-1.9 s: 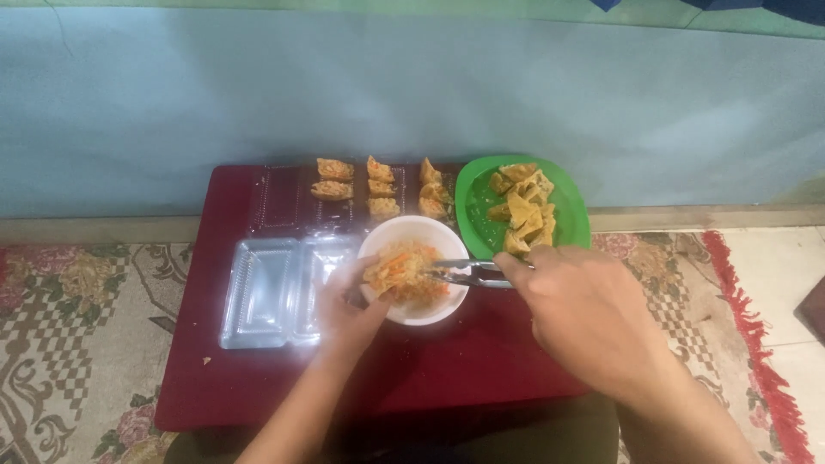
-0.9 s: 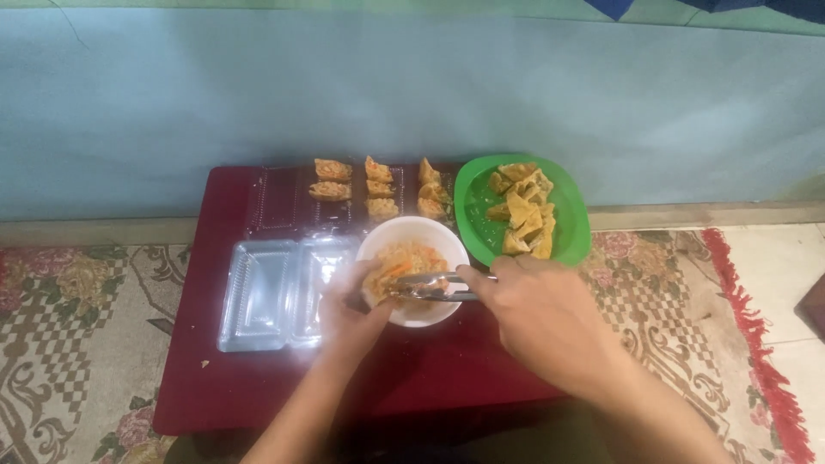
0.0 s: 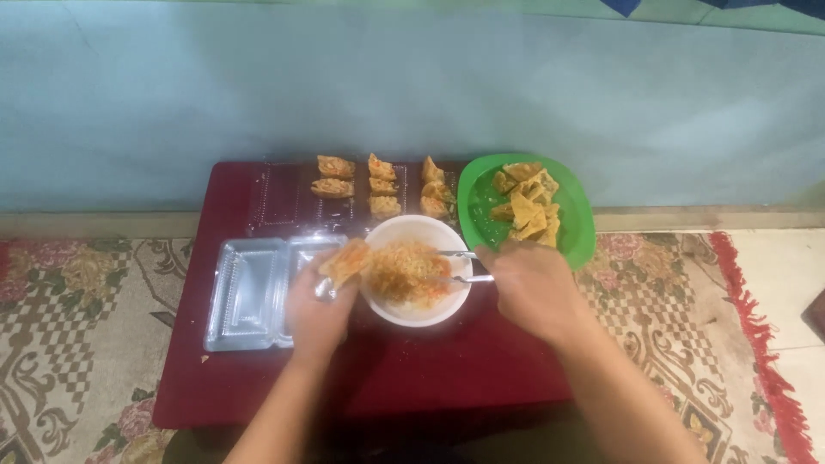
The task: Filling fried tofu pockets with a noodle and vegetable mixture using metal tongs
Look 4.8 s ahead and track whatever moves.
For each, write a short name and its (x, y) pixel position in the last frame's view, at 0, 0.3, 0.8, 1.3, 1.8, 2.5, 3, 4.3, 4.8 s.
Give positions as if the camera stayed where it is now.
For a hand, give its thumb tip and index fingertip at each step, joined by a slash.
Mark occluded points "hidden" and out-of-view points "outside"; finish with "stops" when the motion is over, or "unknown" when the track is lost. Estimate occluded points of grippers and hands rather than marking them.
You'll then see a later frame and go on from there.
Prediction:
metal tongs: (469, 267) (464, 268) (463, 262) (466, 268) (466, 271) (450, 274) (443, 279) (462, 271) (445, 285)
fried tofu pocket: (346, 262) (373, 266) (381, 271) (382, 270) (380, 267) (382, 272) (384, 277) stops
left hand: (360, 278)/(330, 253) (382, 280)/(355, 249) (388, 288)/(368, 256) (387, 285)/(366, 256) (387, 285)/(367, 255) (382, 291)/(366, 262) (384, 299)/(373, 264) (385, 305)/(382, 263) (387, 306)/(383, 266)
right hand: (513, 263)/(484, 252) (511, 272)/(484, 262) (516, 278)/(496, 259) (519, 283)/(496, 262) (522, 280)/(496, 264) (496, 302)/(478, 261) (494, 308)/(471, 269) (533, 274)/(496, 248) (511, 292)/(476, 266)

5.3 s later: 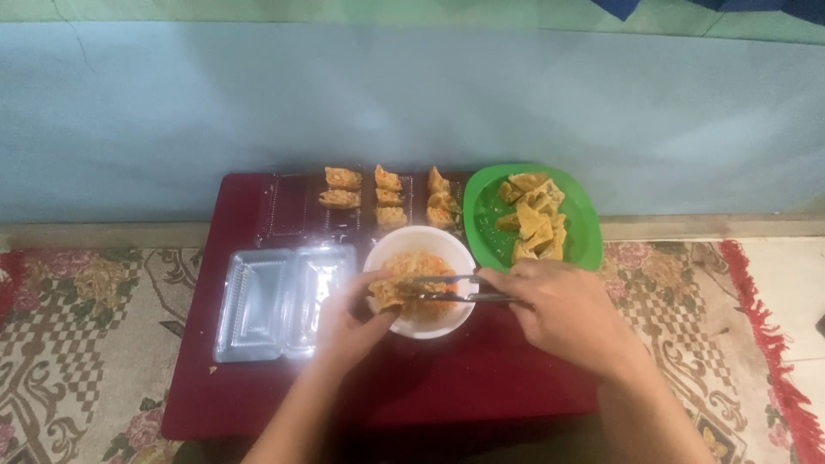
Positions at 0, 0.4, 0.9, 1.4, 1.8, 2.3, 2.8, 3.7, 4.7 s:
metal tongs: (460, 287) (457, 288) (484, 272) (480, 284) (475, 282) (493, 274) (465, 278) (458, 279) (446, 285)
fried tofu pocket: (388, 293) (387, 293) (385, 279) (381, 277) (381, 279) (385, 282) stops
left hand: (399, 315)/(386, 275) (397, 314)/(382, 273) (394, 301)/(376, 265) (394, 295)/(373, 264) (392, 295)/(374, 265) (388, 302)/(379, 270) (399, 302)/(382, 269) (392, 312)/(382, 273) (392, 311)/(394, 277)
right hand: (519, 289)/(489, 275) (518, 288)/(488, 275) (547, 287)/(511, 260) (532, 289)/(500, 271) (527, 286)/(499, 275) (560, 292)/(528, 263) (521, 277)/(490, 261) (523, 273)/(499, 276) (510, 287)/(474, 267)

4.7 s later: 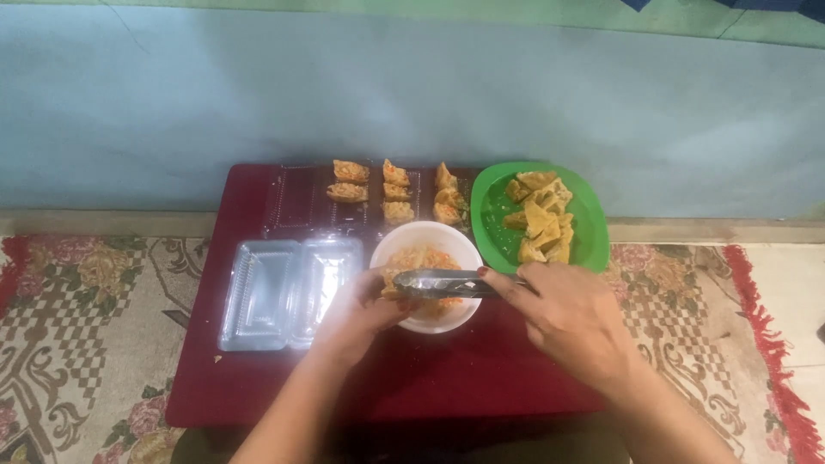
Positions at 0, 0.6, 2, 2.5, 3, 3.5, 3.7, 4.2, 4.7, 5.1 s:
metal tongs: (456, 284) (449, 286) (485, 277) (480, 272) (471, 274) (450, 289) (449, 290) (455, 282) (448, 298) (468, 289)
right hand: (522, 287)/(486, 265) (511, 294)/(474, 264) (547, 281)/(515, 256) (538, 272)/(503, 249) (536, 284)/(503, 266) (514, 298)/(477, 277) (511, 300)/(475, 273) (516, 291)/(485, 270) (510, 297)/(475, 280) (528, 299)/(504, 283)

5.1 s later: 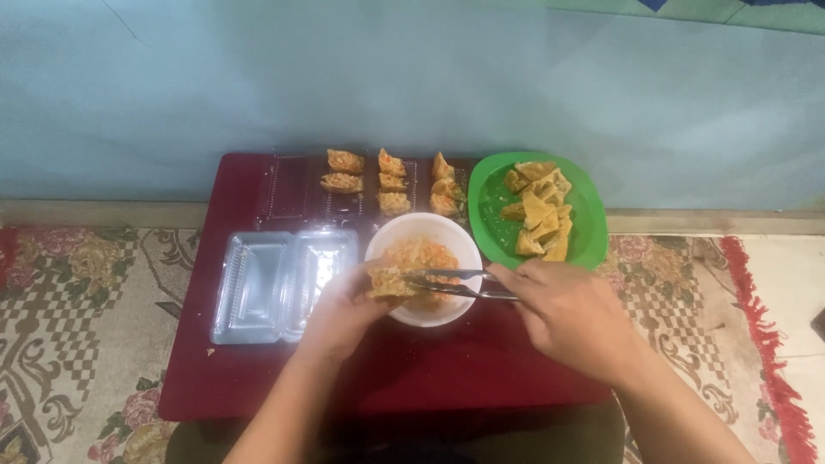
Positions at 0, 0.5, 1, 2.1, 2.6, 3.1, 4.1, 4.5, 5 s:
metal tongs: (465, 282) (492, 275) (493, 283) (446, 278) (484, 277) (465, 253) (470, 280) (447, 270) (463, 270)
fried tofu pocket: (392, 281) (381, 268) (371, 263) (378, 271) (359, 262) (366, 276) (342, 270) (354, 270) (353, 266)
left hand: (396, 307)/(385, 260) (386, 292)/(367, 251) (389, 283)/(363, 249) (395, 284)/(378, 249) (379, 277)/(346, 253) (384, 286)/(352, 265) (362, 282)/(331, 264) (372, 275)/(334, 262) (375, 273)/(341, 258)
right hand: (526, 292)/(502, 276) (536, 295)/(518, 258) (518, 304)/(505, 267) (500, 289)/(476, 272) (527, 283)/(511, 271) (485, 253)/(480, 258) (500, 294)/(475, 254) (474, 297)/(466, 268) (499, 284)/(486, 269)

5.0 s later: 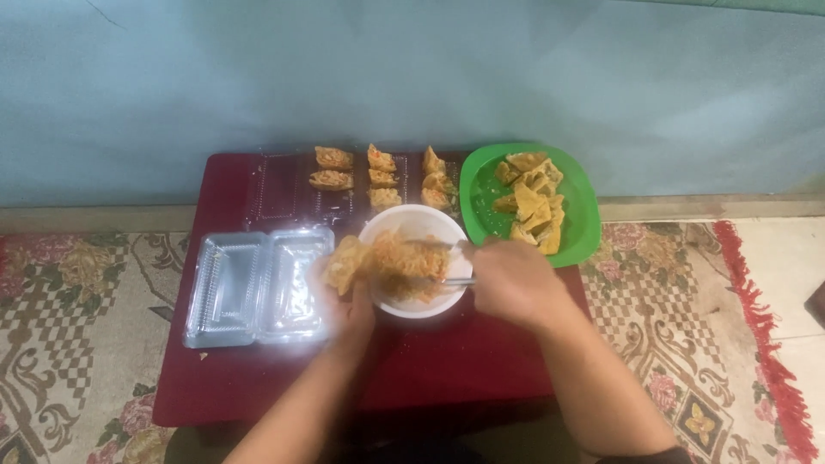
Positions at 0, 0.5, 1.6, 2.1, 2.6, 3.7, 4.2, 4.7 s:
metal tongs: (454, 264) (411, 225) (428, 274) (433, 281) (451, 274) (430, 282) (468, 264) (458, 253)
left hand: (366, 271)/(332, 257) (348, 270)/(335, 243) (360, 250)/(369, 272) (360, 253)/(368, 269) (357, 263)/(334, 254) (361, 266)/(332, 254) (370, 272)/(346, 259) (372, 270)/(355, 258)
right hand: (489, 276)/(477, 262) (357, 266)/(365, 265) (463, 299)/(453, 253) (458, 302)/(438, 260) (488, 270)/(471, 270) (458, 305)/(444, 265) (502, 277)/(492, 258) (492, 256)/(491, 271)

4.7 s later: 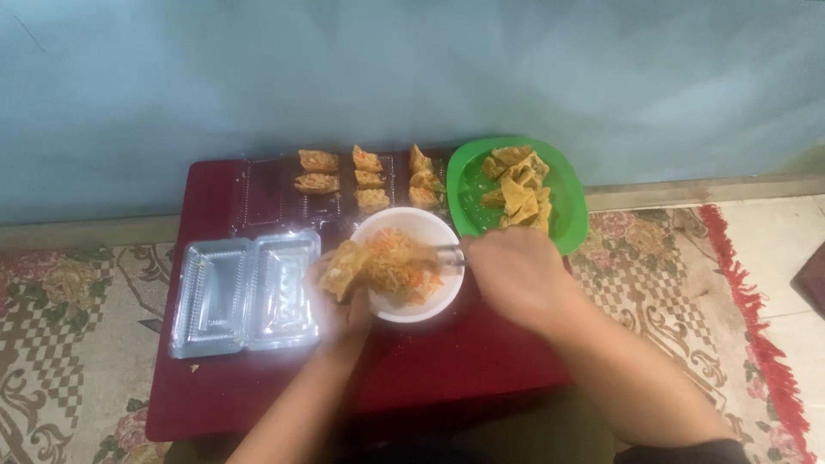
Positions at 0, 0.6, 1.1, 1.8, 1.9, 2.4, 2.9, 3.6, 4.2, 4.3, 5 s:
metal tongs: (451, 255) (438, 249) (460, 254) (465, 267) (467, 266) (466, 275) (463, 260) (462, 262) (442, 264) (440, 266) (441, 254)
fried tofu pocket: (346, 269) (345, 265) (345, 268) (364, 268) (366, 267) (364, 267) (373, 268) (374, 269) (376, 270) stops
left hand: (364, 276)/(347, 264) (364, 276)/(338, 265) (366, 279)/(345, 268) (381, 282)/(344, 257) (381, 283)/(340, 260) (381, 283)/(339, 264) (382, 280)/(353, 259) (387, 281)/(360, 258) stops
right hand: (486, 257)/(485, 272) (463, 271)/(445, 240) (518, 266)/(478, 234) (507, 277)/(482, 255) (509, 277)/(486, 255) (515, 282)/(496, 280) (523, 255)/(486, 252) (521, 256)/(487, 246) (499, 245)/(462, 250) (498, 251)/(461, 252) (506, 238)/(468, 234)

